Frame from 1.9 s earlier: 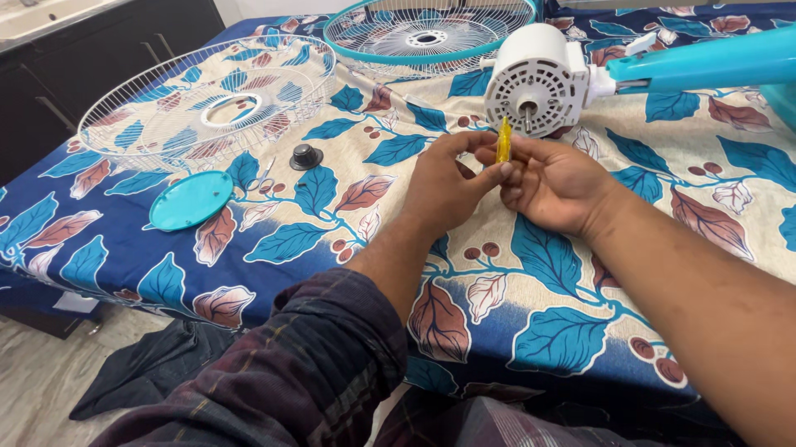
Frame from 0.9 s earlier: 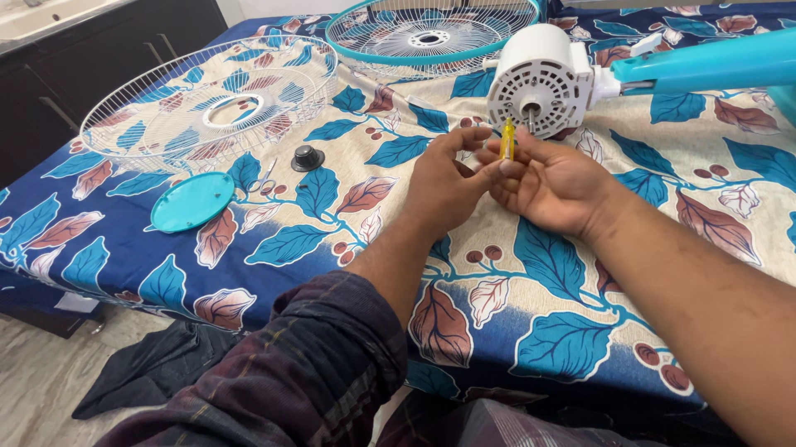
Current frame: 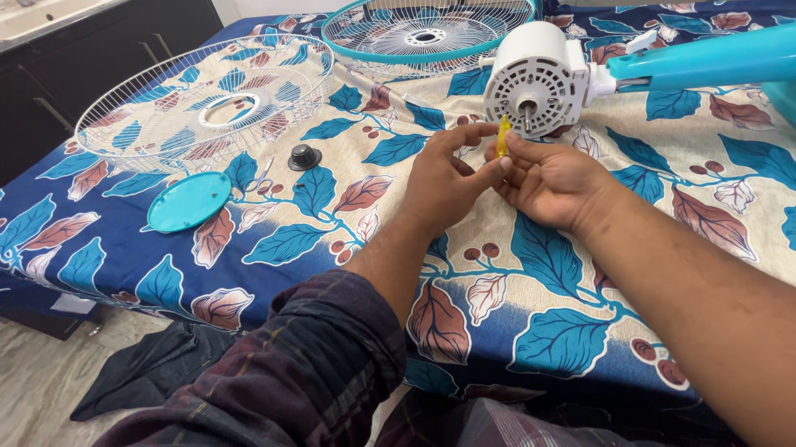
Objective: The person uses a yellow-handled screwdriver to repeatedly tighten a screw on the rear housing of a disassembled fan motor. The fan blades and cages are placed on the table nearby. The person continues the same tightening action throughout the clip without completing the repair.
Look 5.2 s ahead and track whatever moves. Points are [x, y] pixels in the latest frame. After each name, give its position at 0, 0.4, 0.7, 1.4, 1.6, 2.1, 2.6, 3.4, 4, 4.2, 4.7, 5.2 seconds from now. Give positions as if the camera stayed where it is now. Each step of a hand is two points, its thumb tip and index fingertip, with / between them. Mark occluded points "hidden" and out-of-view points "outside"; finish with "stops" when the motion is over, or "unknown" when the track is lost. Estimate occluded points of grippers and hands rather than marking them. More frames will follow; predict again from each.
yellow-handled screwdriver: [502, 134] [505, 132] [504, 132] [504, 133] [504, 134] [506, 133] [576, 96] [623, 137] stops
left hand: [503, 167]/[493, 130] [503, 161]/[496, 136] [504, 161]/[496, 138] [503, 163]/[497, 140] [502, 164]/[497, 139] [506, 167]/[491, 135] [493, 151]/[481, 143] [513, 101]/[504, 122] [509, 92]/[514, 112] [515, 98]/[513, 117] [500, 83]/[516, 110] [504, 94]/[511, 120]
right hand: [514, 133]/[496, 138] [515, 136]/[496, 143] [516, 135]/[497, 142] [518, 139]/[501, 143] [521, 129]/[495, 142] [515, 131]/[502, 140] [556, 129]/[556, 137] [607, 157]/[633, 151] stops

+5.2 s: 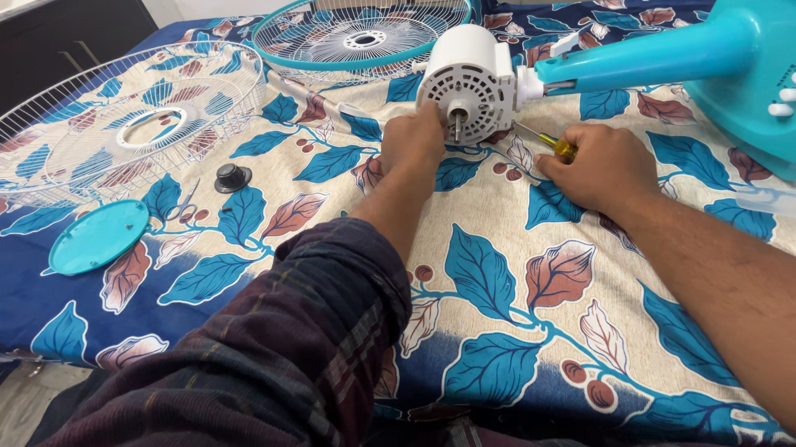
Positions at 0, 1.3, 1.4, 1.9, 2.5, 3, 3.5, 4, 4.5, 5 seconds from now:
yellow-handled screwdriver: [552, 144] [552, 142] [552, 144] [553, 142] [553, 143] [547, 149] [530, 175] [382, 261] [274, 237] [274, 257]
left hand: [431, 108]/[443, 132] [436, 108]/[438, 120] [430, 107]/[436, 125] [435, 104]/[433, 121] [437, 104]/[436, 118] [440, 120]/[447, 138] [271, 157]/[272, 158] [189, 218]/[185, 212] [183, 226]/[169, 217] [260, 215]/[270, 217]
right hand: [538, 164]/[563, 158] [538, 164]/[563, 159] [538, 167]/[565, 159] [539, 165]/[563, 158] [539, 164]/[565, 157] [536, 167]/[558, 159] [518, 184]/[538, 178] [364, 265]/[395, 258] [260, 251]/[279, 240] [267, 266]/[256, 239]

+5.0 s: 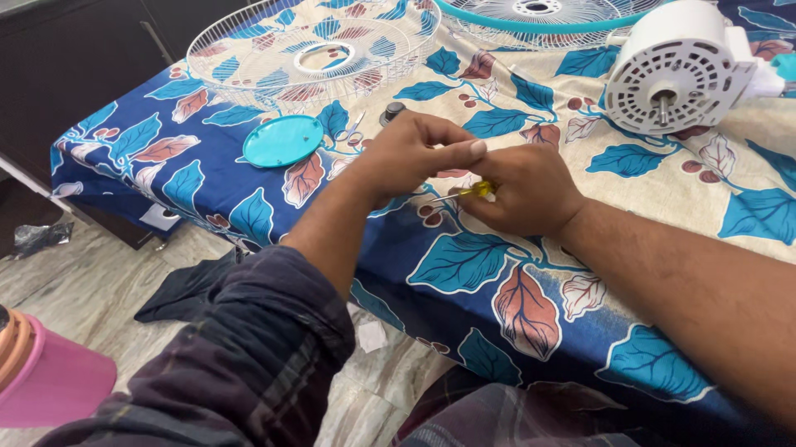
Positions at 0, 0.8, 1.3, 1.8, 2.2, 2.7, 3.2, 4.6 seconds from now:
yellow-handled screwdriver: [468, 192] [493, 221] [675, 221] [724, 142] [724, 137] [710, 144] [710, 144] [759, 104]
left hand: [482, 146]/[475, 153] [509, 138]/[508, 171] [678, 127]/[629, 188] [697, 124]/[663, 139] [721, 159]/[683, 124] [701, 185]/[693, 144] [701, 186]/[693, 149] [700, 157]/[669, 130]
right hand: [460, 199]/[456, 171] [484, 219]/[492, 167] [628, 256]/[614, 203] [730, 130]/[699, 133] [726, 115]/[696, 130] [720, 117]/[688, 130] [721, 118]/[688, 134] [761, 124]/[767, 106]

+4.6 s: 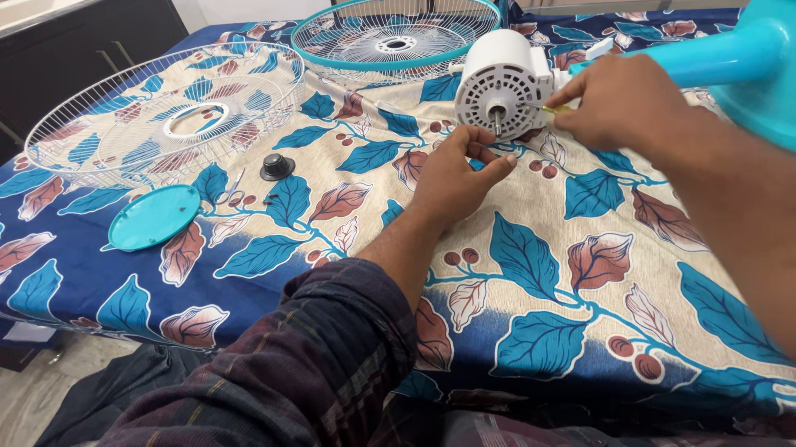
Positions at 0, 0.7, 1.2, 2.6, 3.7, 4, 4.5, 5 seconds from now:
yellow-handled screwdriver: [551, 110] [553, 113] [553, 107] [543, 126] [523, 150] stops
left hand: [513, 162]/[491, 144] [518, 160]/[496, 143] [520, 159]/[497, 142] [514, 160]/[494, 144] [521, 180]/[487, 133] [528, 186]/[489, 128] [536, 186]/[486, 131] [536, 187]/[486, 131]
right hand: [556, 126]/[557, 111] [561, 126]/[555, 112] [562, 122]/[559, 107] [555, 126]/[540, 124] [528, 131]/[514, 143] [528, 130]/[515, 140] [538, 131]/[513, 138] [526, 126]/[509, 144]

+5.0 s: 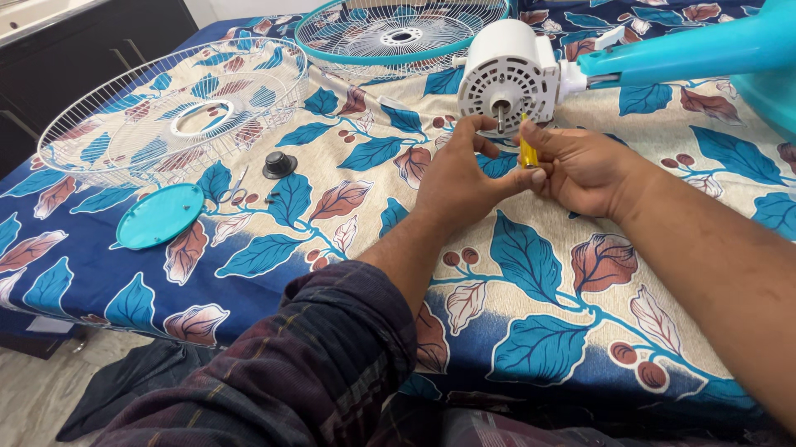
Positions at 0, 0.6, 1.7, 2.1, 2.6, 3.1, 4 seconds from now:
right hand: [530, 119]/[513, 138] [537, 134]/[513, 138] [532, 130]/[505, 149] [518, 113]/[503, 142] [540, 131]/[516, 145] [531, 127]/[509, 135] [523, 123]/[508, 136]

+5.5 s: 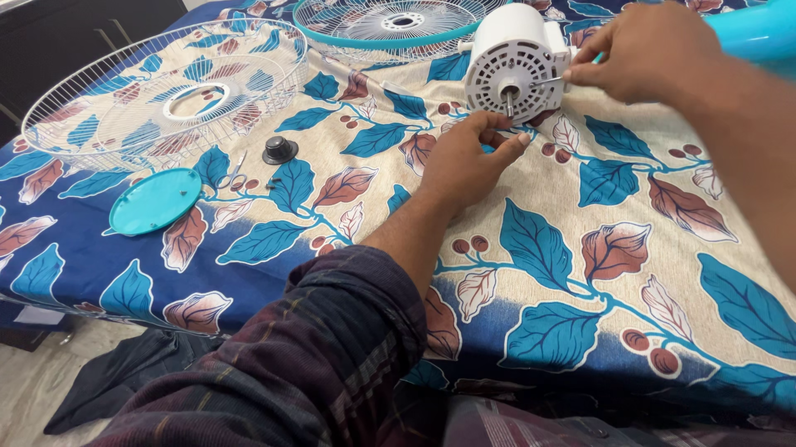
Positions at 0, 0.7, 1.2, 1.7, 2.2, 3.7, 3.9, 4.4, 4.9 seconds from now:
yellow-handled screwdriver: [562, 78] [554, 75] [548, 66] [568, 84] [535, 128] [527, 120] stops
left hand: [526, 142]/[505, 126] [523, 141]/[503, 127] [523, 140]/[501, 126] [517, 141]/[498, 128] [534, 141]/[497, 107] [533, 155]/[497, 100] [534, 152]/[495, 100] [531, 154]/[491, 102] [537, 141]/[535, 169]
right hand: [570, 81]/[585, 60] [562, 81]/[588, 68] [551, 61]/[569, 50] [553, 81]/[561, 97] [535, 109]/[517, 114] [546, 122]/[518, 130] [537, 102]/[511, 119] [549, 127]/[519, 133] [528, 120]/[527, 137]

